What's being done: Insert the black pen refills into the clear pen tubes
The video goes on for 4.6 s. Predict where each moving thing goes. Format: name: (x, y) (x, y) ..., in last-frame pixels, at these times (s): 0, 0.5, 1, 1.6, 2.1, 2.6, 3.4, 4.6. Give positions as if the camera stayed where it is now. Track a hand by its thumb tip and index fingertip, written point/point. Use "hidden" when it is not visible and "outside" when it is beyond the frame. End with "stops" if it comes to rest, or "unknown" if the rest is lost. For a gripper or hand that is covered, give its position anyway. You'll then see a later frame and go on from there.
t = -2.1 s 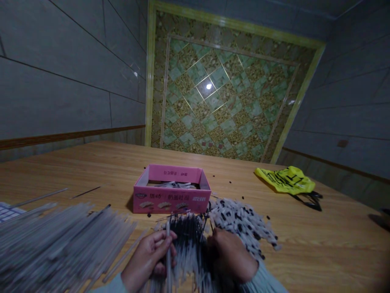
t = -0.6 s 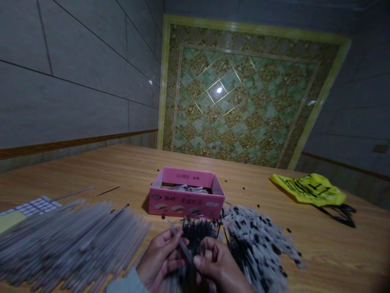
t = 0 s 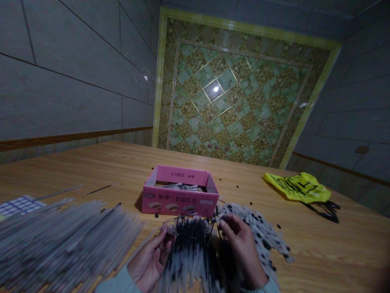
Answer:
right hand: (221, 221)/(220, 223) (222, 236)/(218, 238) (220, 240)/(216, 241) (227, 251)/(222, 250) (228, 256)/(222, 255) (227, 256)/(221, 254) (224, 229)/(223, 232) (245, 212)/(206, 217)

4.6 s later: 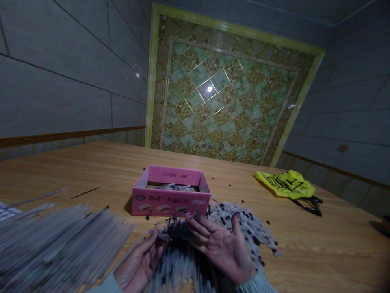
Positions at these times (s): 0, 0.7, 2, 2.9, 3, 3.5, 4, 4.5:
right hand: (235, 210)/(196, 217) (247, 216)/(210, 237) (213, 229)/(206, 226) (211, 229)/(206, 229) (211, 229)/(207, 230) (212, 232)/(212, 234) (202, 229)/(198, 226) (193, 243)/(185, 234)

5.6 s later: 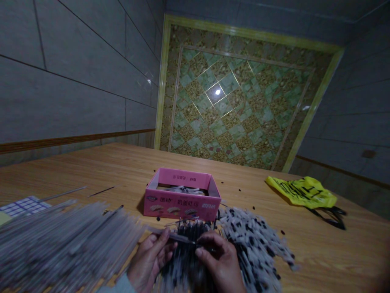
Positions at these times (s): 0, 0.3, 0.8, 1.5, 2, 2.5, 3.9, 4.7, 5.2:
left hand: (173, 233)/(170, 234) (174, 234)/(172, 235) (178, 237)/(172, 237) (174, 235)/(171, 236) (170, 235)/(168, 236) (171, 235)/(170, 236) (174, 232)/(171, 234) (179, 236)/(174, 237) (180, 239)/(175, 237)
right hand: (198, 250)/(200, 246) (198, 250)/(199, 247) (197, 249)/(198, 249) (199, 244)/(202, 242) (206, 235)/(202, 234) (204, 241)/(202, 236) (209, 237)/(205, 234) (196, 248)/(197, 245) (200, 244)/(201, 243)

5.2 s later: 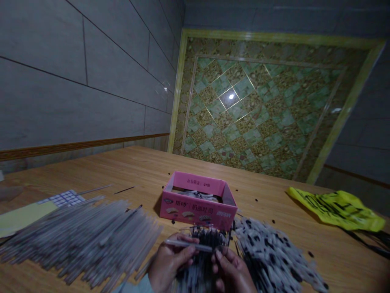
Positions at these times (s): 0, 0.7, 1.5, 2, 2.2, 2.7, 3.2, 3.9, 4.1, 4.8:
clear pen tube: (188, 245) (182, 235) (200, 267) (189, 240) (171, 224) (169, 222) (188, 240) (185, 238) (187, 241) (189, 243)
black pen refill: (198, 247) (218, 238) (214, 247) (202, 233) (212, 244) (200, 247) (202, 247) (192, 239) (195, 243) (195, 246)
left hand: (197, 245)/(192, 242) (183, 238)/(182, 233) (207, 272)/(211, 272) (187, 236)/(189, 234) (173, 225)/(172, 222) (171, 221)/(170, 218) (185, 238)/(185, 235) (184, 239)/(184, 237) (188, 242)/(186, 239) (193, 242)/(191, 244)
right hand: (216, 254)/(216, 253) (247, 240)/(245, 240) (220, 248)/(217, 258) (215, 261)/(215, 273) (224, 255)/(228, 274) (220, 269)/(226, 284) (228, 244)/(219, 258) (215, 253)/(215, 254) (215, 257)/(210, 255) (214, 259)/(215, 253)

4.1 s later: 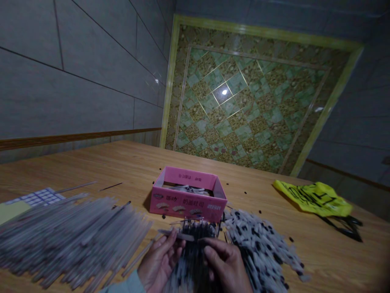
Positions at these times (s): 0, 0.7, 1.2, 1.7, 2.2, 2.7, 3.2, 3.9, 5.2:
clear pen tube: (177, 235) (179, 237) (181, 239) (181, 241) (180, 242) (180, 240) (178, 238) (178, 236) (191, 260)
black pen refill: (185, 237) (185, 240) (185, 242) (185, 243) (181, 243) (181, 241) (180, 239) (178, 236) (191, 260)
left hand: (178, 236)/(177, 233) (183, 236)/(181, 238) (184, 237)/(182, 239) (186, 236)/(181, 239) (190, 242)/(186, 244) (187, 239)/(182, 239) (185, 239)/(181, 239) (184, 235)/(183, 236) (194, 253)/(197, 265)
right hand: (204, 249)/(200, 247) (203, 251)/(204, 245) (204, 253)/(204, 251) (206, 253)/(204, 252) (207, 244)/(207, 260) (207, 245)/(206, 262) (203, 249)/(203, 259) (254, 245)/(242, 238) (215, 244)/(213, 230)

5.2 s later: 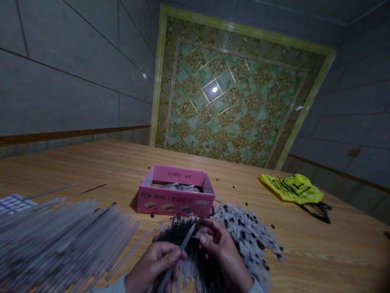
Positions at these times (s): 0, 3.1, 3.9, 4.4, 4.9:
clear pen tube: (177, 256) hidden (161, 228) (163, 236) (160, 195)
black pen refill: (177, 256) hidden (161, 228) (163, 236) (160, 195)
translucent pen cap: (199, 236) (196, 188) (183, 230) (181, 242) (170, 198)
left hand: (181, 248)/(184, 259) (187, 264)/(185, 279) (160, 224)/(165, 226) (166, 231)/(169, 232) (183, 253)/(189, 239)
right hand: (201, 237)/(200, 224) (199, 179)/(200, 177) (190, 234)/(187, 229) (187, 240)/(190, 245) (170, 204)/(163, 202)

